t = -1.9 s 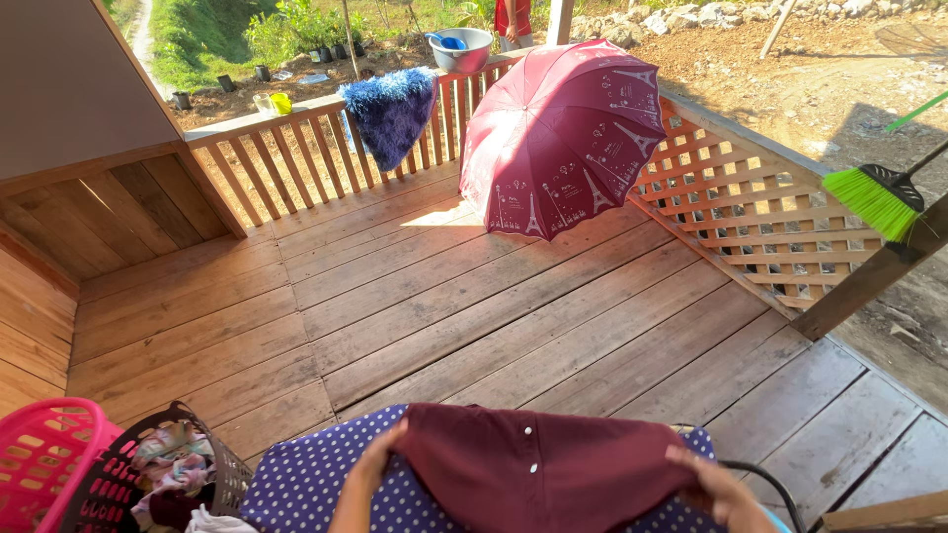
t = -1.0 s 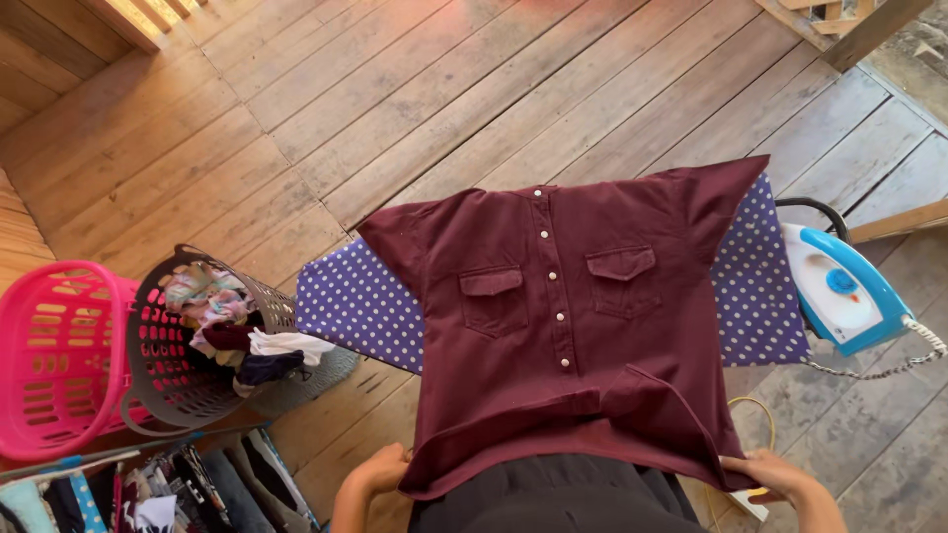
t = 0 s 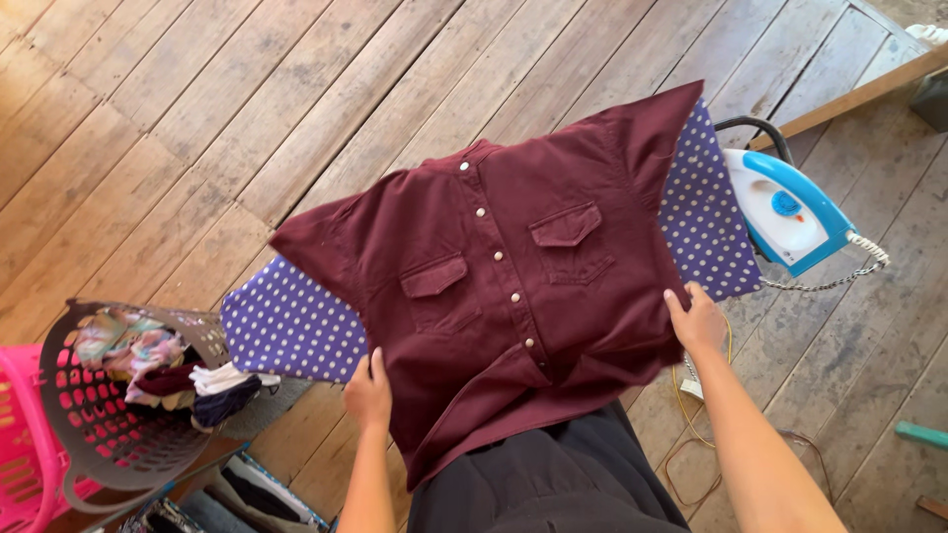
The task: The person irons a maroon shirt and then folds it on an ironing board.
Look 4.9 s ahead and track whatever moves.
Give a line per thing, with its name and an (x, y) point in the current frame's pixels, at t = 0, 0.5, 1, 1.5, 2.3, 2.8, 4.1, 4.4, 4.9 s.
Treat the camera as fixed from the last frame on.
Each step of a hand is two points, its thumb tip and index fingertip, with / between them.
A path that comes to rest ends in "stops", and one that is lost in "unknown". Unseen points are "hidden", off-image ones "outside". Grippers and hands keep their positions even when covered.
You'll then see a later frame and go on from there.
maroon button-up shirt: (511, 289) (517, 283) (517, 283) (517, 283) (517, 283) (517, 283) (544, 272) (546, 267) (547, 260)
blue and white iron: (785, 212) (785, 212) (804, 214) (726, 262) (660, 237) (612, 245) (499, 295) (495, 301) (420, 276)
left hand: (378, 352)/(375, 363) (425, 392)/(398, 378) (573, 349)/(565, 309) (573, 361)/(571, 327) (577, 380)/(568, 331) (582, 386)/(566, 332) (423, 339)/(413, 344) (381, 309)/(381, 304) (407, 336)/(397, 334)
right hand: (668, 293)/(688, 289) (762, 249)/(776, 243) (774, 184)/(796, 205) (720, 247)/(709, 247) (641, 228)/(643, 232) (593, 236)/(588, 231) (494, 299)/(499, 297) (493, 306)/(498, 305) (406, 277)/(417, 279)

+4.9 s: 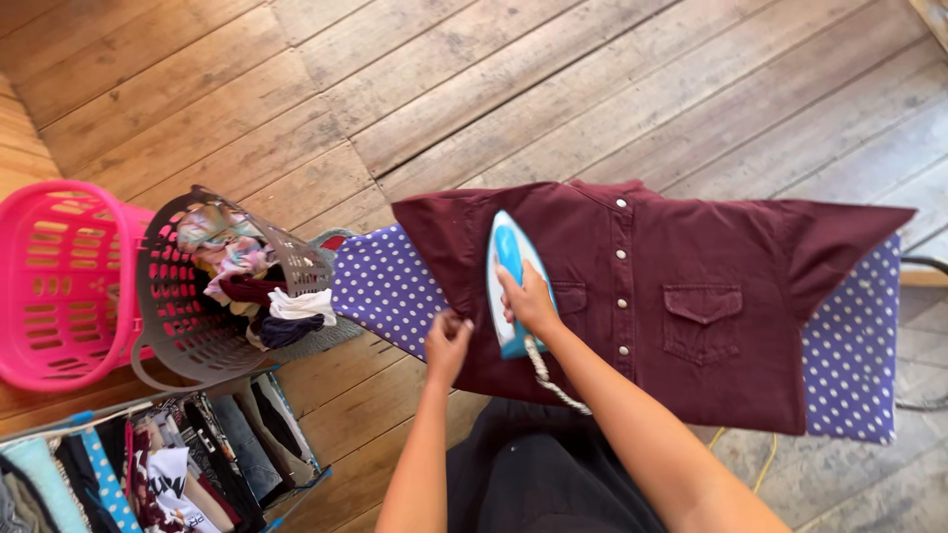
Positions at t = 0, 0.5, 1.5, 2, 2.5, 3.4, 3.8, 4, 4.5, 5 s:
maroon button-up shirt: (625, 299) (616, 299) (611, 296) (600, 288) (588, 294) (606, 314) (606, 314) (587, 316) (640, 301) (650, 340)
blue and white iron: (517, 284) (507, 317) (554, 318) (572, 305) (706, 343) (926, 432) (925, 387) stops
left hand: (466, 321)/(456, 315) (457, 316)/(455, 317) (454, 320)/(448, 320) (466, 325)/(443, 313) (462, 323)/(437, 314) (469, 293)/(462, 300) (482, 253)/(466, 222) (456, 219)/(443, 194) (521, 274)/(505, 270) (600, 355)/(604, 359)
right hand: (496, 274)/(504, 279) (487, 305)/(500, 303) (535, 312)/(552, 316) (563, 286)/(574, 295) (696, 322)/(693, 335) (908, 411)/(934, 420) (919, 365)/(942, 364) (869, 268)/(890, 244) (633, 315)/(620, 315) (626, 449)/(628, 434)

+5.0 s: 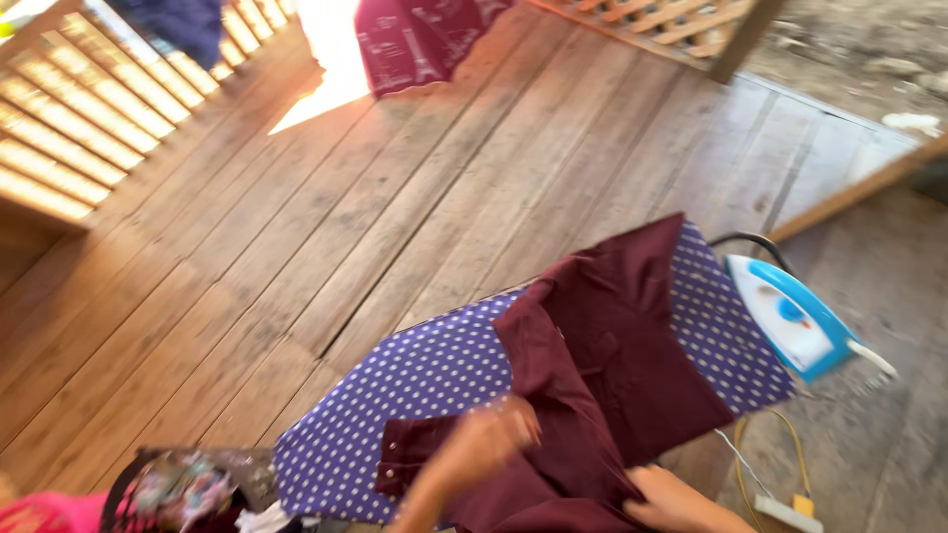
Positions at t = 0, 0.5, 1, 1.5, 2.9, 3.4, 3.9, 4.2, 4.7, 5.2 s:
maroon button-up shirt: (592, 385) (616, 452) (651, 480) (749, 511) (522, 350) (520, 347) (514, 356) (535, 346) (540, 340) (510, 348)
left hand: (522, 432)/(530, 433) (612, 320)/(652, 312) (640, 355)/(671, 323) (709, 407)/(711, 406) (340, 389)/(307, 377) (310, 419)/(313, 422) (350, 427)/(359, 442) (403, 425)/(398, 444) (405, 453)/(403, 460) (401, 459)/(390, 461)
right hand: (624, 504)/(621, 488) outside outside outside (695, 265)/(710, 244) (735, 346)/(781, 341) (841, 248)/(824, 262) (800, 247)/(792, 257) (695, 332)/(709, 345) (665, 330)/(682, 310)

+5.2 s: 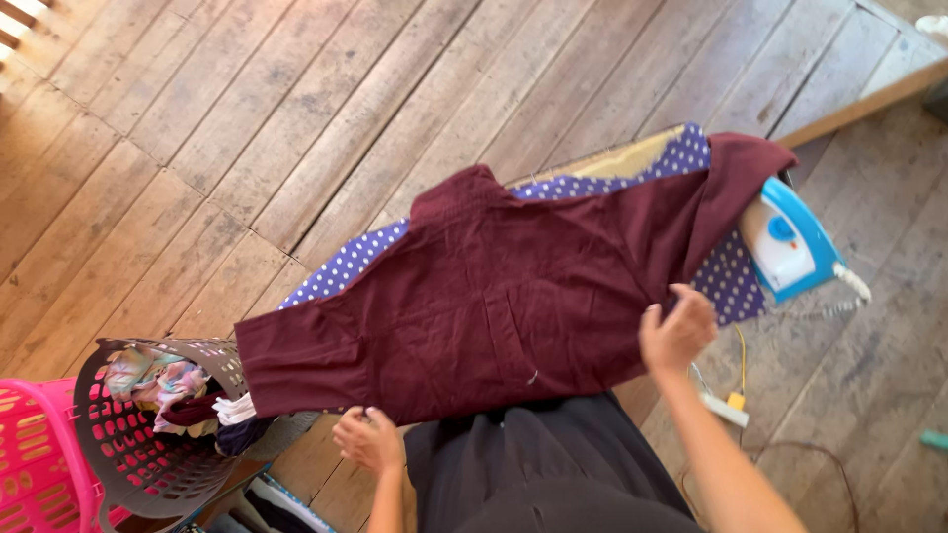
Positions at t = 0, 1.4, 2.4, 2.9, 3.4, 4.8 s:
maroon button-up shirt: (504, 303) (504, 303) (504, 303) (504, 303) (504, 323) (487, 325)
blue and white iron: (785, 240) (785, 242) (527, 245) (350, 284) (285, 297) (521, 253)
left hand: (379, 405)/(368, 406) (635, 346)/(646, 307) (472, 370)/(441, 333) (347, 323)/(318, 298) (339, 321)/(338, 322) (333, 307)/(330, 308)
right hand: (648, 309)/(669, 291) (785, 254)/(816, 258) (539, 282)/(559, 283) (439, 315)/(457, 293) (393, 315)/(419, 296) (564, 265)/(588, 272)

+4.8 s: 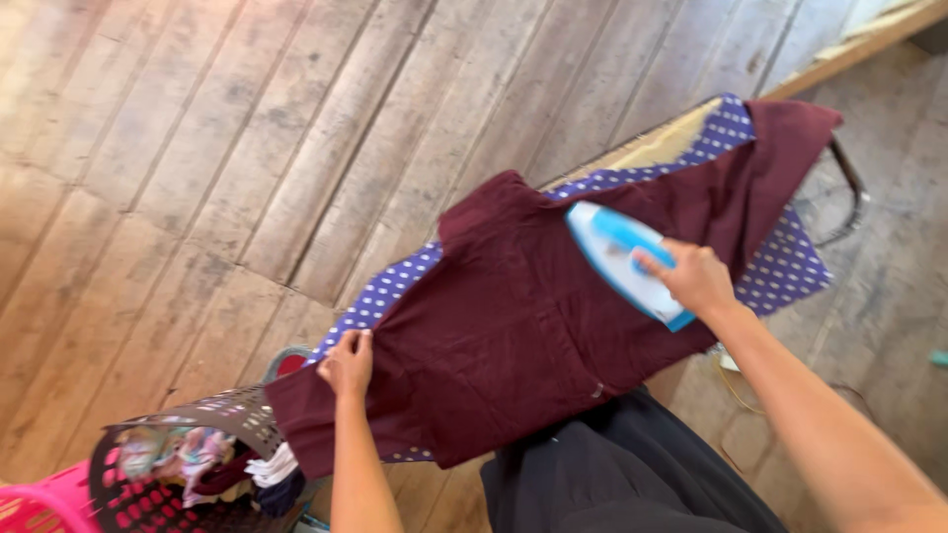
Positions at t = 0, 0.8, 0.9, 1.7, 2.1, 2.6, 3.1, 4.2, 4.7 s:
maroon button-up shirt: (533, 318) (558, 287) stops
blue and white iron: (631, 265) (639, 189) (643, 223) (639, 274) (627, 231) (617, 293) (666, 246) (649, 369) (742, 341)
left hand: (365, 326)/(359, 327) (550, 345)/(535, 310) (551, 346)/(535, 311) (556, 349)/(540, 312) (555, 348)/(540, 310) stops
right hand: (630, 255)/(648, 256) (643, 180)/(645, 197) (645, 217)/(650, 225) (637, 285)/(644, 271) (627, 249)/(636, 233) (605, 303)/(624, 294) (666, 250)/(686, 246) (640, 394)/(647, 373) (750, 349)/(754, 347)

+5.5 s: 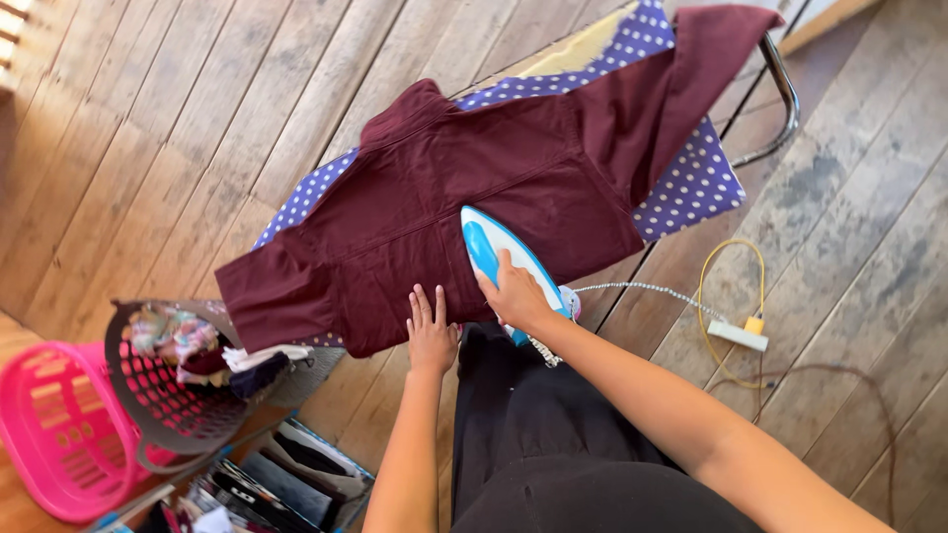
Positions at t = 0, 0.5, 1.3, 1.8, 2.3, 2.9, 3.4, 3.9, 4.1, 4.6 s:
maroon button-up shirt: (459, 215) (459, 215) (427, 221) (433, 217) (436, 217) (425, 225) (407, 246) stops
blue and white iron: (511, 271) (542, 272) (374, 347) (357, 305) (376, 296) (386, 302) (432, 277) (402, 312) (501, 289) (511, 282)
left hand: (452, 325)/(435, 287) (443, 352)/(422, 308) (334, 350)/(315, 336) (310, 314)/(316, 319) (307, 309)/(310, 316) (294, 307)/(300, 323) (348, 347)/(332, 301) (353, 348)/(323, 291) (355, 349)/(326, 294) (444, 344)/(442, 316)
right hand: (479, 279)/(499, 269) (529, 264)/(553, 248) (354, 363)/(372, 339) (342, 309)/(366, 293) (359, 291)/(380, 295) (368, 297)/(398, 291) (420, 270)/(452, 265) (377, 314)/(412, 298) (490, 287)/(517, 279) (499, 271)/(529, 262)

